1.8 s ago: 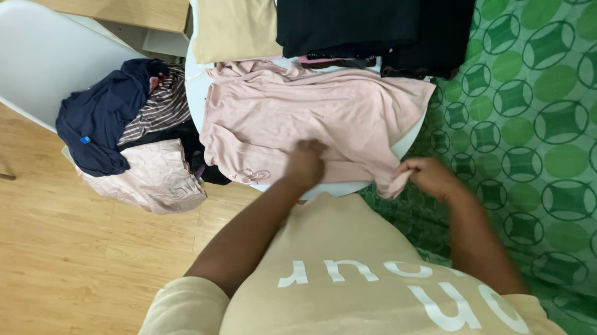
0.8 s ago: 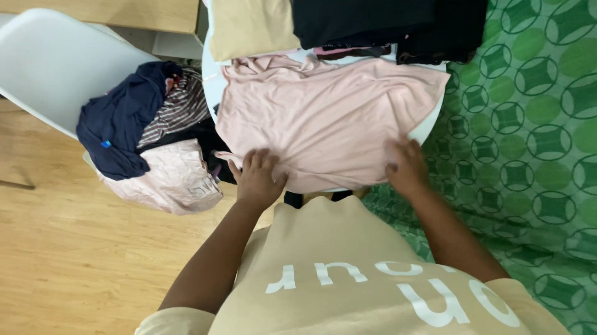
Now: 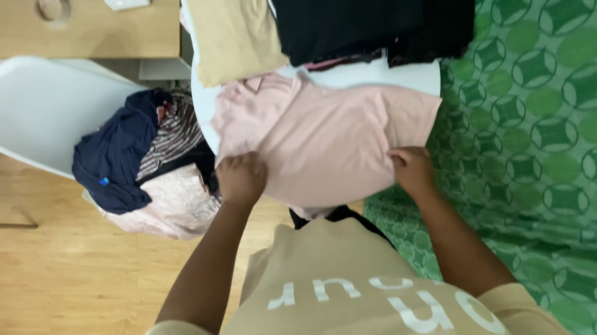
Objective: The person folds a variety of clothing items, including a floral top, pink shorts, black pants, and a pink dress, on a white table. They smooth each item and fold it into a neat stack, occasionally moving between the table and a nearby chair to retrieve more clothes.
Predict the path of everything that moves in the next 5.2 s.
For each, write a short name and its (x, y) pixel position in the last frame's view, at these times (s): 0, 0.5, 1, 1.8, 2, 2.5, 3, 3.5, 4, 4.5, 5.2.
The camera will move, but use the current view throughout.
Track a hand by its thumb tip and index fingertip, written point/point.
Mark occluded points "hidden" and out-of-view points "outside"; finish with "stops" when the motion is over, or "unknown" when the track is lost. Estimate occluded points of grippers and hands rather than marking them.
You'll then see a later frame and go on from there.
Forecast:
pink top with sequin flower: (322, 144) (315, 175) (311, 131) (320, 158) (320, 159) (316, 162) (322, 141) (322, 141) (324, 143) (321, 146) (329, 145)
left hand: (261, 165)/(253, 155) (244, 144)/(225, 125) (187, 79)/(177, 76) (223, 149)/(220, 148) (218, 164)/(217, 162) (253, 156)/(230, 140) (260, 116)/(234, 98) (253, 119)/(229, 98) (214, 163)/(217, 162) (214, 183)/(224, 184) (247, 215)/(241, 214)
right hand: (395, 159)/(391, 152) (403, 137)/(411, 125) (440, 66)/(451, 63) (435, 148)/(433, 144) (446, 153)/(439, 151) (387, 149)/(395, 128) (385, 116)/(404, 95) (391, 120)/(410, 96) (419, 159)/(424, 156) (418, 181)/(405, 178) (443, 182)/(449, 171)

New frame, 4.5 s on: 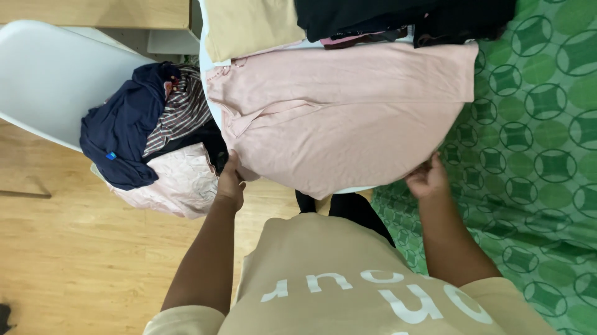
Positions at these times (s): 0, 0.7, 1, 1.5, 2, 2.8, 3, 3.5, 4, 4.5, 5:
pink top with sequin flower: (338, 116) (346, 114) (342, 114) (340, 124) (340, 124) (333, 113) (335, 112) (337, 110) (324, 101) (327, 99) (324, 103)
left hand: (227, 151)/(237, 155) (260, 187)/(253, 186) (242, 187)/(242, 196) (241, 201)/(222, 191) (235, 198)/(231, 185) (221, 134)/(214, 124) (223, 122)/(215, 113) (222, 99)/(213, 101) (294, 111)/(282, 89) (287, 108)/(275, 86) (287, 109)/(277, 86)
right hand: (438, 155)/(425, 152) (466, 155)/(473, 144) (465, 150)/(473, 136) (473, 147)/(471, 137) (479, 139)/(475, 130) (477, 102)/(476, 91) (480, 94)/(478, 82) (460, 77)/(465, 64) (327, 117)/(318, 96) (414, 74)/(422, 54) (434, 88)/(449, 89)

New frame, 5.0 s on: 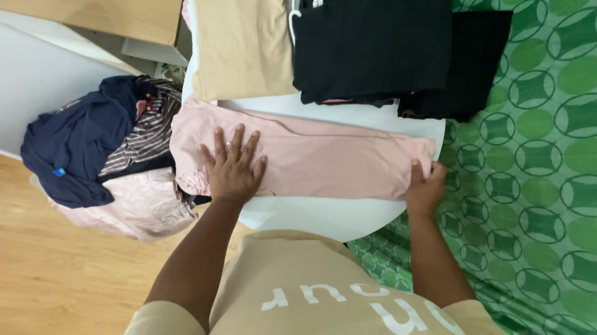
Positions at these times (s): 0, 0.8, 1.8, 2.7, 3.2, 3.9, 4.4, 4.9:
pink top with sequin flower: (303, 158) (276, 158) (278, 158) (278, 160) (277, 159) (278, 160) (275, 164) (264, 171)
left hand: (263, 161)/(256, 134) (264, 162)/(256, 136) (263, 162)/(255, 134) (264, 163)/(257, 136) (265, 163)/(258, 135) (281, 174)/(274, 157) (328, 195)/(320, 189) (315, 219)/(322, 197)
right hand: (414, 162)/(428, 164) (329, 162)/(335, 139) (358, 159)/(371, 137) (352, 157)/(361, 139) (330, 160)/(341, 137) (340, 167)/(347, 147) (339, 169)/(348, 146) (362, 180)/(382, 160)

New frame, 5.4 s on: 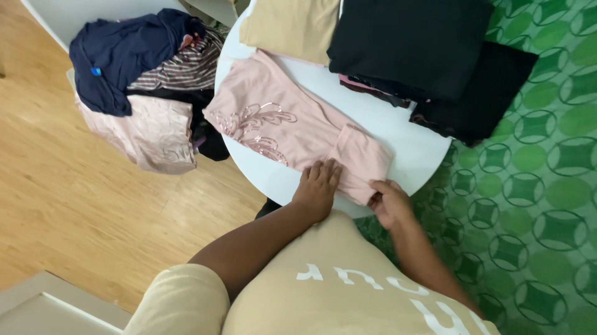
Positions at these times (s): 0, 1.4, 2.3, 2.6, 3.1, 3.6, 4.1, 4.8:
pink top with sequin flower: (298, 130) (338, 155) (337, 159) (335, 152) (335, 166) (340, 178) (327, 162) (326, 155)
left hand: (328, 192)/(337, 165) (354, 194)/(359, 199) (335, 207)/(325, 191) (359, 234)/(352, 196) (351, 227)/(351, 203) (343, 234)/(345, 214) (290, 167)/(294, 153) (323, 184)/(316, 153)
right hand: (373, 183)/(375, 180) (397, 183)/(397, 174) (382, 193)/(377, 175) (389, 194)/(391, 171) (384, 215)/(369, 195) (394, 209)/(381, 195) (357, 157)/(361, 128) (324, 174)/(324, 155)

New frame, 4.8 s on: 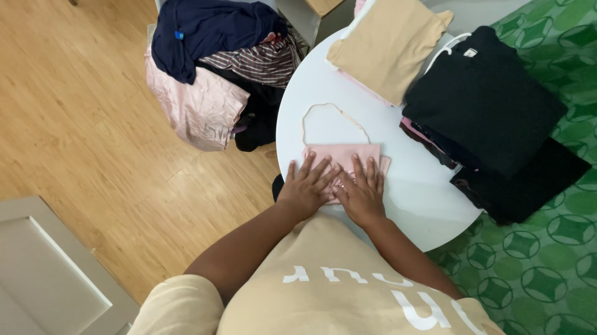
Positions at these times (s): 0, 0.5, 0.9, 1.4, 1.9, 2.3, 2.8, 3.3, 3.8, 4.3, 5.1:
pink top with sequin flower: (345, 171) (353, 173) (345, 178) (367, 195) (416, 201) (440, 204) (480, 227) (498, 207) (494, 178) (496, 180) (494, 151)
left hand: (335, 198)/(337, 166) (337, 204)/(354, 185) (343, 218)/(355, 184) (395, 202)/(387, 194) (462, 214)/(458, 208) (433, 193)/(421, 175) (540, 164)/(562, 128) (527, 152)/(545, 132) (533, 155)/(553, 134) (541, 158)/(563, 136) (459, 202)/(482, 169)
right hand: (337, 188)/(341, 170) (360, 193)/(379, 171) (363, 211)/(374, 200) (424, 214)/(421, 202) (476, 237)/(445, 215) (487, 229)/(489, 213) (538, 243)/(543, 236) (581, 224)/(588, 212) (535, 173)/(568, 165) (532, 159)/(545, 146) (462, 226)/(489, 199)

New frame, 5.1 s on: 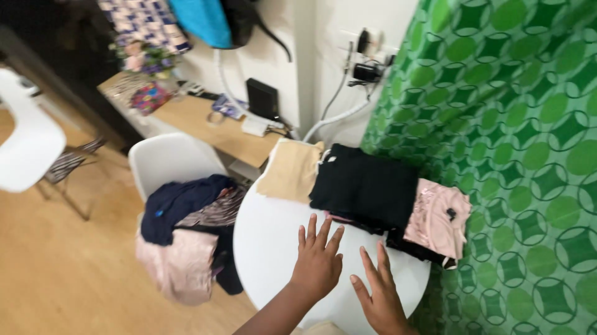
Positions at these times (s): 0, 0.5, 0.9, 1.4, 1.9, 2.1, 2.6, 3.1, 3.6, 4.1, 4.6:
left hand: (339, 258)/(341, 228) (268, 312)/(261, 278) (220, 320)/(211, 283) outside/(98, 302) outside/(10, 331) outside/(0, 330) (43, 319)/(34, 282) (65, 263)/(56, 233) (68, 235)/(66, 209) (65, 220)/(73, 197) (62, 221)/(73, 200)
right hand: (353, 278)/(363, 249) (302, 316)/(305, 281) (265, 304)/(267, 268) outside/(128, 307) outside outside/(29, 334) (65, 324)/(67, 288) (105, 265)/(111, 237) (113, 251)/(122, 226) (99, 246)/(110, 230) (115, 255)/(129, 242)

